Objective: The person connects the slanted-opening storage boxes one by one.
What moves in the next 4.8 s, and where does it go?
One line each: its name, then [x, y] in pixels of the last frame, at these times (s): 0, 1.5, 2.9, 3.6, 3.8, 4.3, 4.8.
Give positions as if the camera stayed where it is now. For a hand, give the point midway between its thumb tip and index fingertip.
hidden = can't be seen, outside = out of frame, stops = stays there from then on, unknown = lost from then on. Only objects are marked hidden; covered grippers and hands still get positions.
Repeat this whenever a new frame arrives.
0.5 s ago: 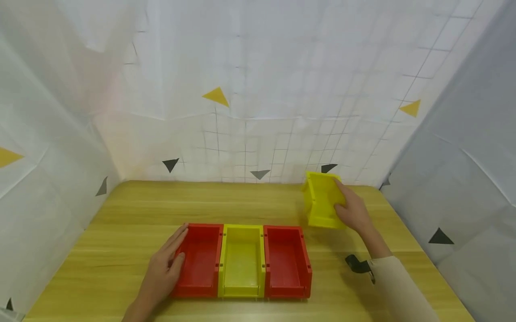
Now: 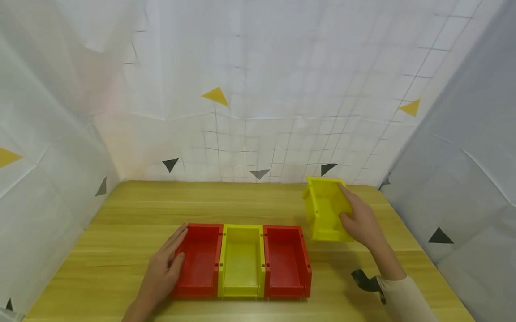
yellow storage box: [329, 209] [333, 234] [328, 247] stops
right hand: [347, 198] [354, 219] [348, 231] [345, 233] [345, 233] [327, 225] [308, 241]

